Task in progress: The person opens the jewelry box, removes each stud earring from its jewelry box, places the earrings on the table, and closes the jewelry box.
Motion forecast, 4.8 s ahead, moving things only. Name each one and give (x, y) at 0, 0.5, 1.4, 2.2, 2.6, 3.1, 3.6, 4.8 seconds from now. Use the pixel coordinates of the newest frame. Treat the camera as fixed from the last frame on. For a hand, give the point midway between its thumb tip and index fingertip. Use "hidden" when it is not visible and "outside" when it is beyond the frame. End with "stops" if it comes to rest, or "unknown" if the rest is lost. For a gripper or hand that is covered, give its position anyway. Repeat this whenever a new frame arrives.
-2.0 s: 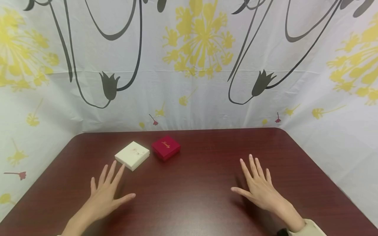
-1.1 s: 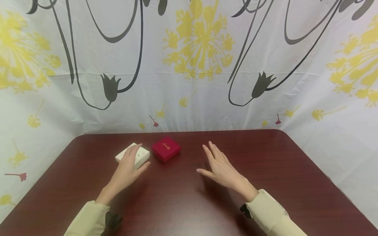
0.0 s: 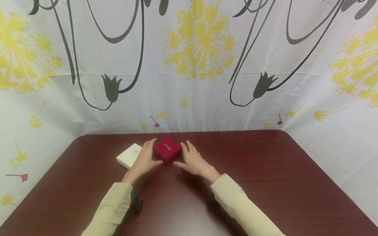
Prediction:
red jewelry box lid with gold lettering: (167, 147) (167, 148) (169, 150) (176, 157) (180, 162) (183, 167) (186, 170) (191, 176)
red jewelry box base with black insert: (168, 154) (167, 155) (169, 156) (176, 164) (179, 169) (183, 173) (186, 176) (191, 181)
left hand: (162, 150) (163, 150) (167, 152) (176, 161) (179, 165) (183, 168) (185, 172) (185, 178)
right hand: (181, 153) (177, 153) (175, 156) (183, 161) (186, 166) (191, 170) (194, 173) (199, 179)

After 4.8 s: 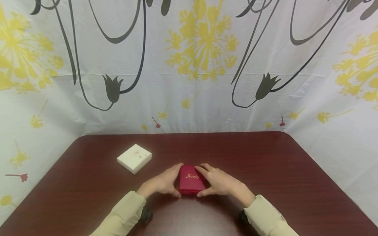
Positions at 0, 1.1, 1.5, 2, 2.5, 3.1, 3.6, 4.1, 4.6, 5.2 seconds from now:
right hand: (200, 181) (199, 185) (194, 186) stops

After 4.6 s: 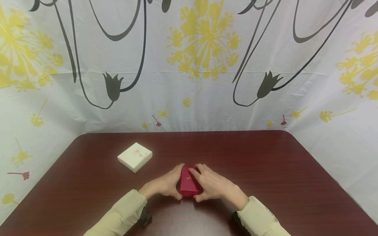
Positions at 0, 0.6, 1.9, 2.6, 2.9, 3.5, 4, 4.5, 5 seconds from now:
red jewelry box lid with gold lettering: (193, 179) (193, 179) (194, 176) (205, 169) (211, 165) (216, 160) (214, 160) (212, 159) (211, 159)
right hand: (195, 184) (196, 184) (197, 180) (208, 174) (214, 169) (219, 164) (217, 164) (214, 163) (212, 162)

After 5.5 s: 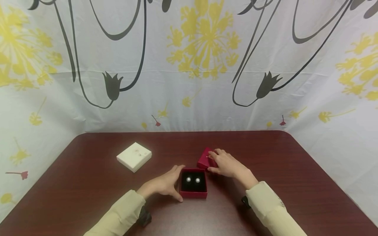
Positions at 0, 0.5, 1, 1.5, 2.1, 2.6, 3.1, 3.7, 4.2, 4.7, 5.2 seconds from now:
pearl stud earring: (197, 180) (197, 180) (197, 180) (197, 180) (197, 180) (197, 181) (198, 180) (202, 175) (209, 172) (220, 174) (226, 179)
right hand: (212, 162) (207, 165) (202, 175) (201, 181) (201, 180) (200, 182) (202, 181) (204, 175) (213, 173) (224, 175) (230, 179)

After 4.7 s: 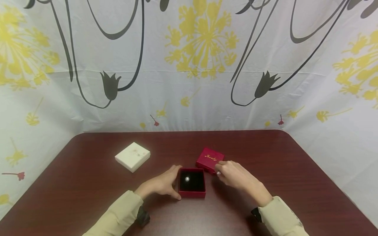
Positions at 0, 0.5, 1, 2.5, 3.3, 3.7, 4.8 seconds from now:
pearl stud earring: (219, 173) (224, 178) (225, 181) hidden hidden hidden (225, 181)
right hand: (222, 175) (229, 179) (229, 181) (207, 171) (192, 178) (191, 179) (190, 181)

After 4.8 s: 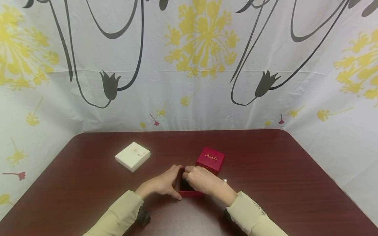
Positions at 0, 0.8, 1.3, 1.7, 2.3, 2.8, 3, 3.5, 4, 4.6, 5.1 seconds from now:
pearl stud earring: (187, 179) (187, 179) (189, 178) (192, 176) (199, 171) (207, 169) (209, 169) (215, 170) (221, 171) (226, 172) (228, 173)
right hand: (191, 181) (191, 180) (193, 181) (195, 179) (201, 174) (210, 171) (213, 172) (218, 173) (225, 174) (229, 174) (233, 174)

